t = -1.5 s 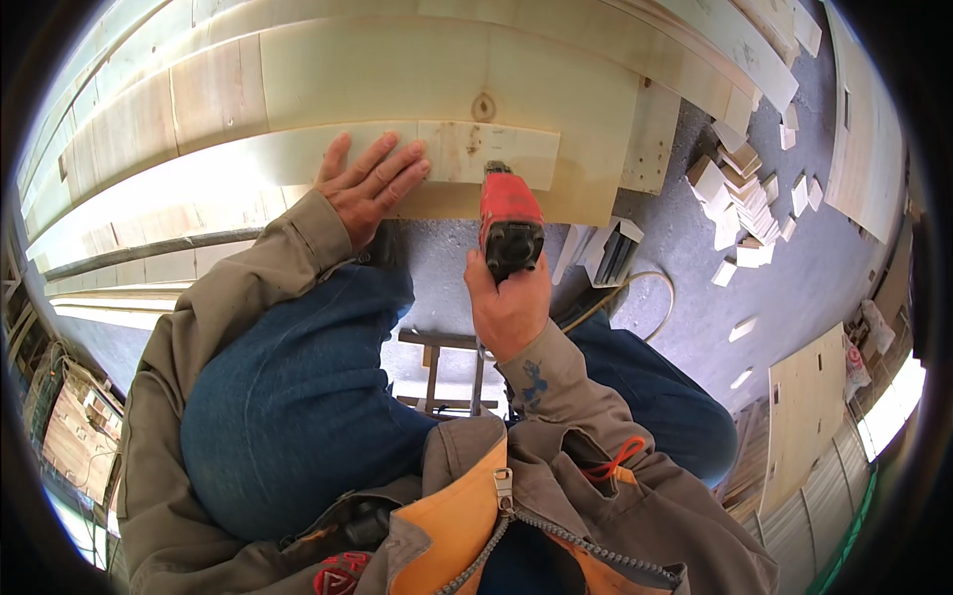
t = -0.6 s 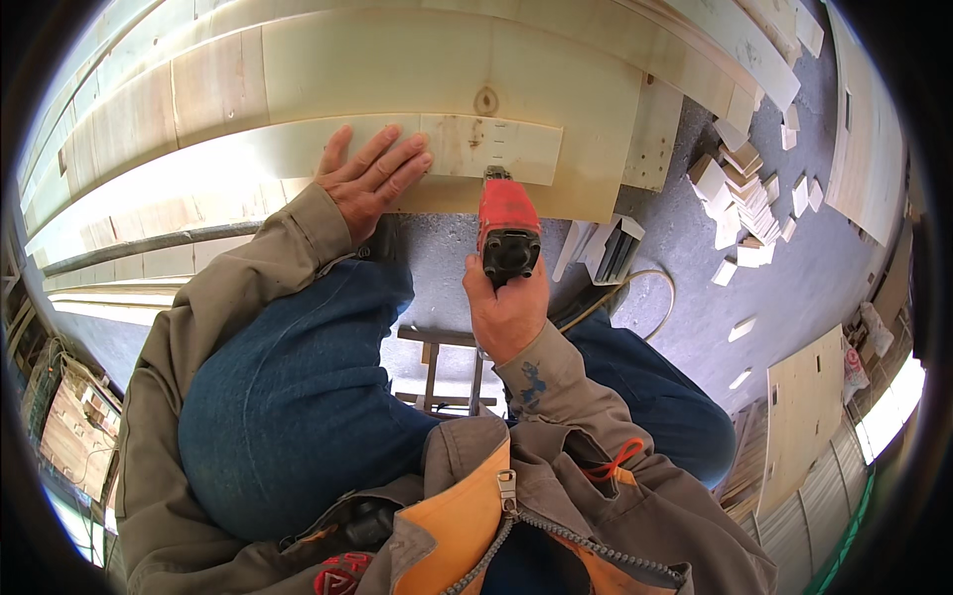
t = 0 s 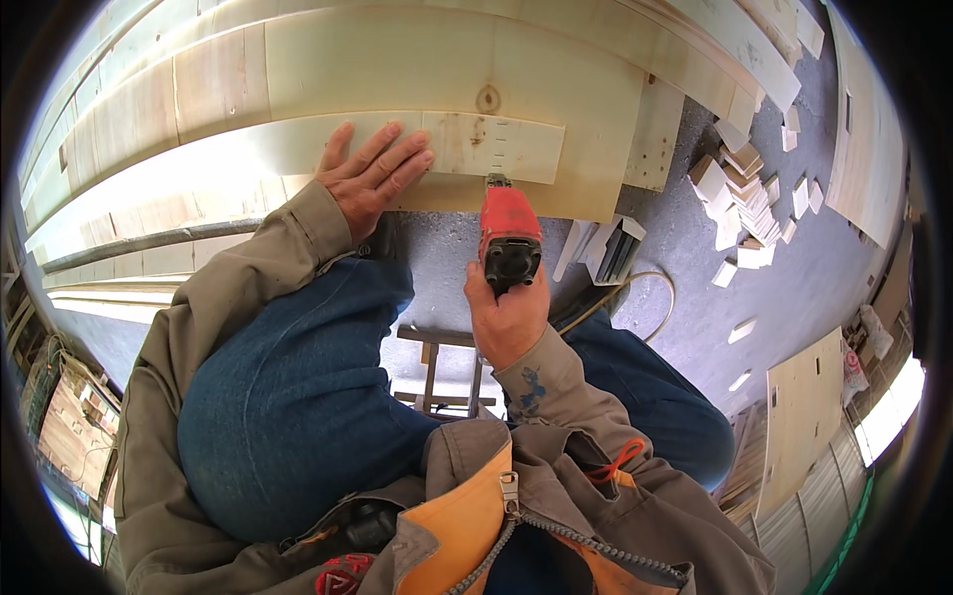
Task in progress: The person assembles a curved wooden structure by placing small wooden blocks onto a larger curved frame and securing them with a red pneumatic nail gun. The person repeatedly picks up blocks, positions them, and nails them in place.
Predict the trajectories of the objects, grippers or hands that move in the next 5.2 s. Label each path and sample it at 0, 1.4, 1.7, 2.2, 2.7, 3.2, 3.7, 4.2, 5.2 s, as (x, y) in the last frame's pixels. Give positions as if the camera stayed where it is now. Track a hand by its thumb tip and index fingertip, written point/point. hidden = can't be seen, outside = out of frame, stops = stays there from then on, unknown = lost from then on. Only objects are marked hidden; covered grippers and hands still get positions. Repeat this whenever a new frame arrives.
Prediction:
red pneumatic nail gun: (509, 237) (507, 236) (506, 235) (501, 252) (517, 265) (712, 330) (820, 412) (694, 307) (647, 280)
long pale plank with stapled end: (283, 147) hidden (286, 144) (281, 142) (204, 144) (204, 144) (204, 144) (204, 144) (215, 151)
right hand: (471, 277)/(484, 246) (467, 278)/(481, 247) (465, 277)/(483, 243) (471, 293)/(490, 266) (485, 327)/(503, 297) (708, 356)/(706, 336) (809, 405)/(809, 401) (681, 313)/(686, 315) (641, 290)/(659, 288)

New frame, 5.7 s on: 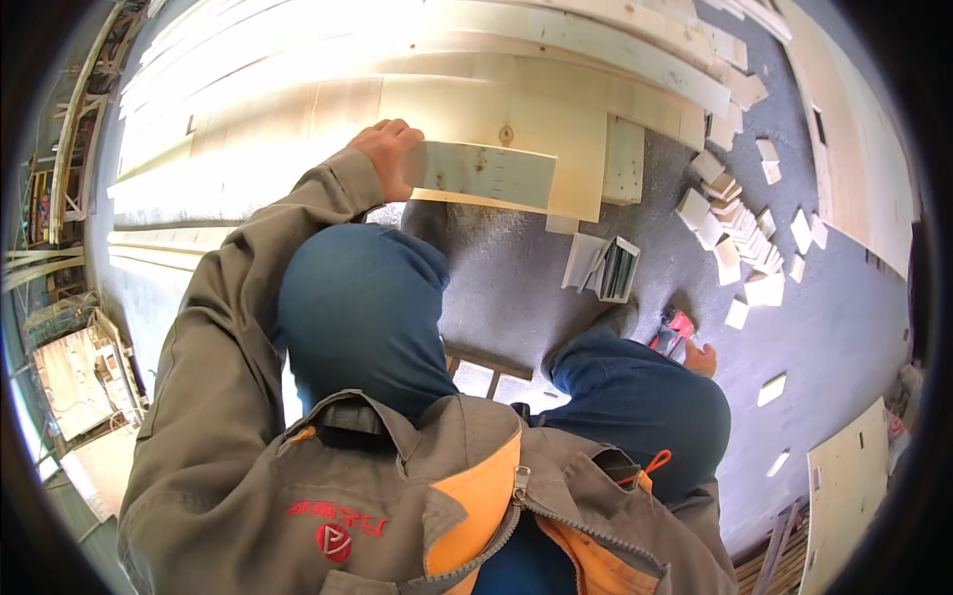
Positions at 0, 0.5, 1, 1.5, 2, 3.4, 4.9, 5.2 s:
long pale plank with stapled end: (305, 167) (211, 189) (147, 250) (120, 339) (109, 356) (97, 297) (154, 360) (208, 340)
left hand: (398, 178)/(414, 141) (322, 191)/(350, 123) (247, 251)/(270, 166) (229, 287)/(251, 214) (271, 292)/(273, 210) (194, 197)/(202, 193) (232, 293)/(236, 288) (285, 302)/(291, 298)
right hand: (685, 337)/(704, 341) (751, 313)/(803, 262) (442, 354)/(480, 260) (352, 351)/(346, 286) (442, 307)/(416, 278) (351, 263)/(321, 159) (187, 340)/(149, 285) (235, 241)/(237, 142)

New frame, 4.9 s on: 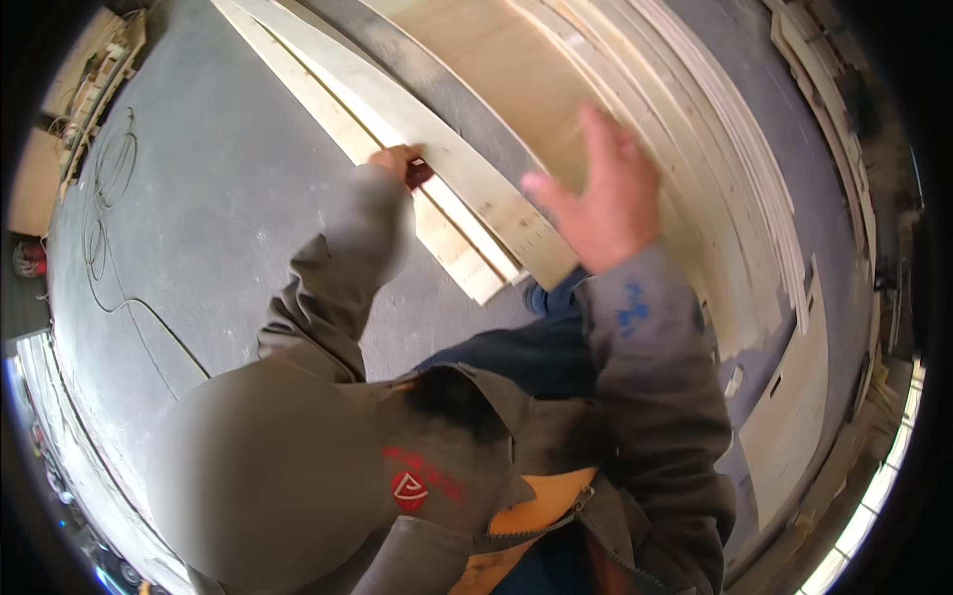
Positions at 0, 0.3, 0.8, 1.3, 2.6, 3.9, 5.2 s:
long pale plank with stapled end: (405, 122) (385, 168) (325, 45) stops
long pale plank with dark knots: hidden hidden hidden hidden (701, 136) (572, 87) (603, 213)
left hand: (414, 149)/(420, 149) (396, 194)/(400, 196) (402, 231)/(386, 227) (489, 176)/(482, 161) (709, 173)/(717, 168) (625, 226)/(653, 223) (565, 162)/(584, 166)
right hand: (531, 188)/(582, 120) (732, 270)/(760, 249) (706, 356)/(726, 345) (701, 404)/(719, 397) (712, 409)/(719, 401) (673, 401)/(693, 378) (639, 316)/(650, 298)

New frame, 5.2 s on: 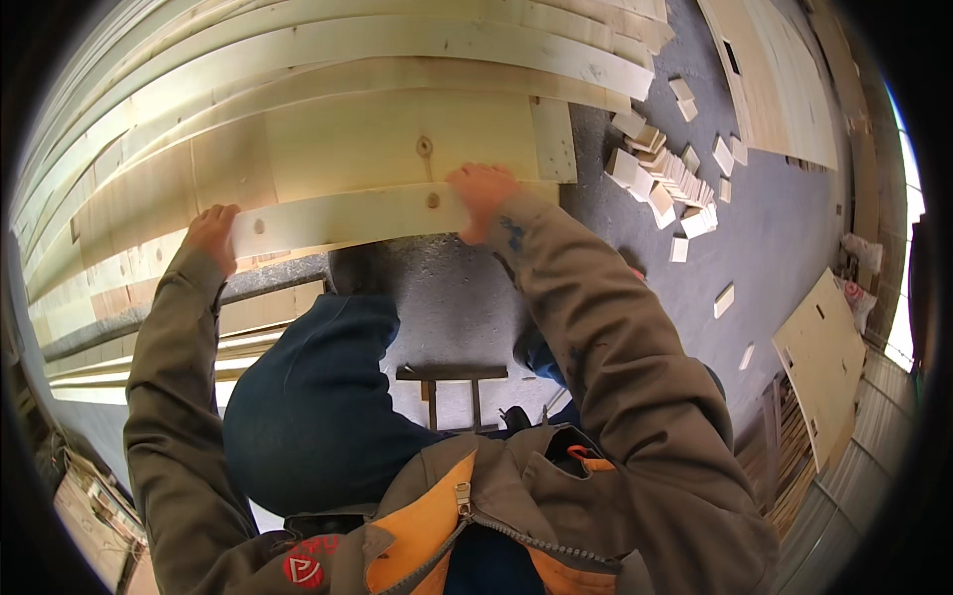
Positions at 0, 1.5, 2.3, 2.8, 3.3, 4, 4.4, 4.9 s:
long pale plank with dark knots: (290, 225) (268, 216) (262, 212) (263, 209) (266, 213) (263, 218) (263, 218) (313, 206)
left hand: (224, 240)/(236, 213) (374, 252)/(386, 208) (362, 215)/(372, 176) (358, 212)/(371, 175) (365, 221)/(377, 178) (368, 223)/(372, 178) (359, 226)/(355, 173) (364, 219)/(384, 199)
right hand: (462, 227)/(453, 188) (482, 201)/(498, 177) (528, 198)/(543, 179) (537, 201)/(549, 187) (506, 205)/(518, 188) (485, 205)/(500, 187) (500, 203)/(513, 186) (637, 269)/(644, 273)

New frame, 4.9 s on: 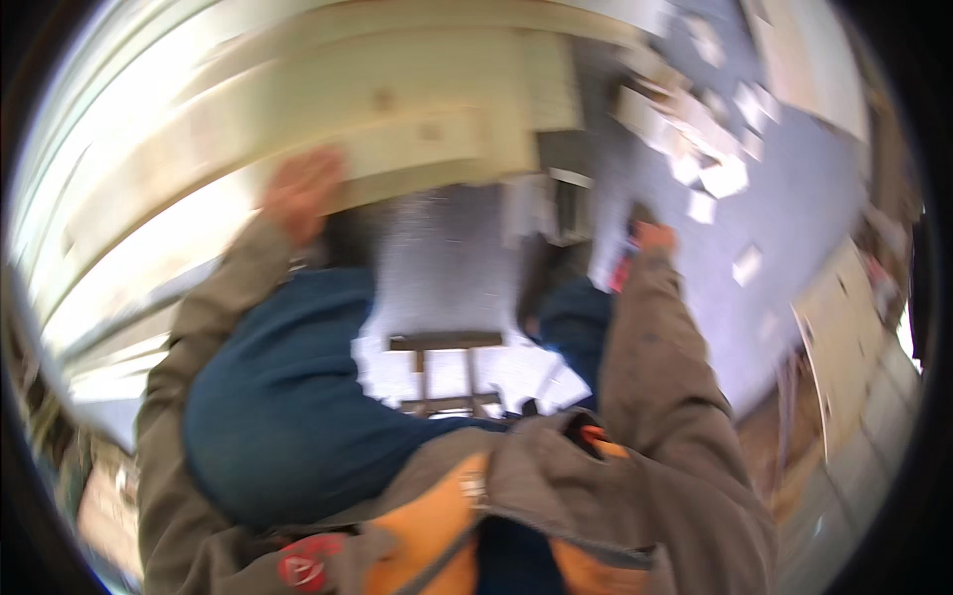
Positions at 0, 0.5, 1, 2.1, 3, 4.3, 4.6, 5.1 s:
red pneumatic nail gun: (633, 253) (617, 239) (673, 237) (345, 178) (333, 180) (285, 191) (261, 212) (227, 235)
long pale plank with dark knots: (261, 186) (240, 200) (217, 202) (203, 215) stops
left hand: (320, 190)/(338, 165) (289, 202)/(298, 181) (313, 188)/(322, 168) (324, 196)/(336, 173) (326, 193)/(336, 176) (315, 197)/(317, 184) (314, 201)/(314, 187) (309, 208)/(310, 189)
right hand: (636, 221)/(645, 225) (603, 246)/(612, 245) (662, 238)/(664, 238) (392, 187)/(396, 179) (378, 186)/(395, 182) (335, 195)/(353, 188) (315, 183)/(327, 179) (288, 181)/(300, 175)

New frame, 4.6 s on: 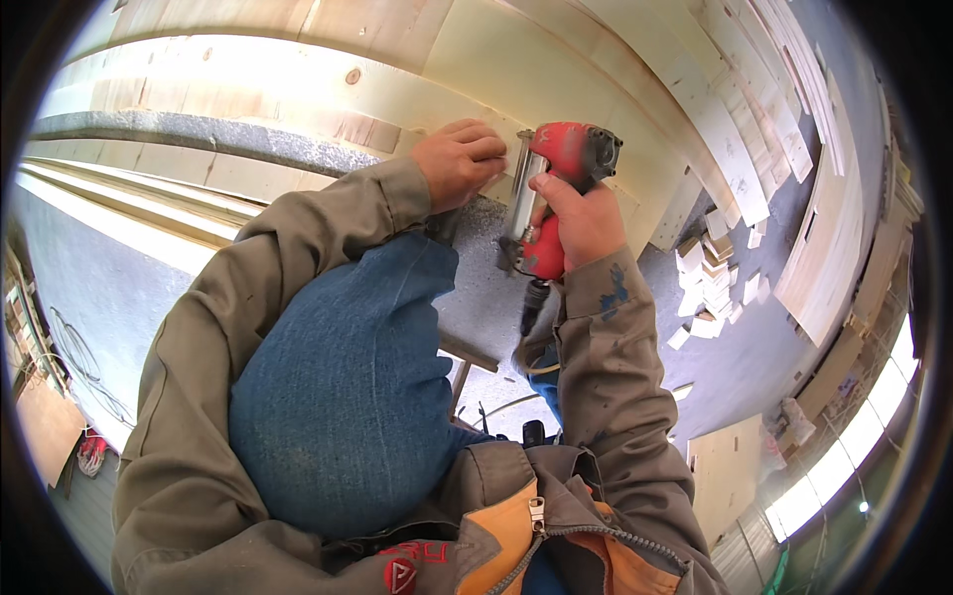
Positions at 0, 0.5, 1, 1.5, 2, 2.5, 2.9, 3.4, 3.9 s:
red pneumatic nail gun: (557, 190) (538, 183) (537, 180) (537, 180) (529, 199) (509, 221) (508, 225) (505, 226) (509, 247)
left hand: (489, 174)/(503, 164) (482, 176)/(503, 165) (485, 175)/(503, 166) (489, 175)/(501, 167) (480, 172)/(496, 163) (474, 166)/(489, 160) stops
right hand: (540, 177)/(539, 178) (524, 156)/(524, 155) (520, 152)/(525, 153) (519, 153)/(525, 155) (515, 174)/(520, 176) (483, 213)/(490, 212) (482, 216)/(489, 214) (479, 216)/(484, 218) (486, 244)/(493, 235)

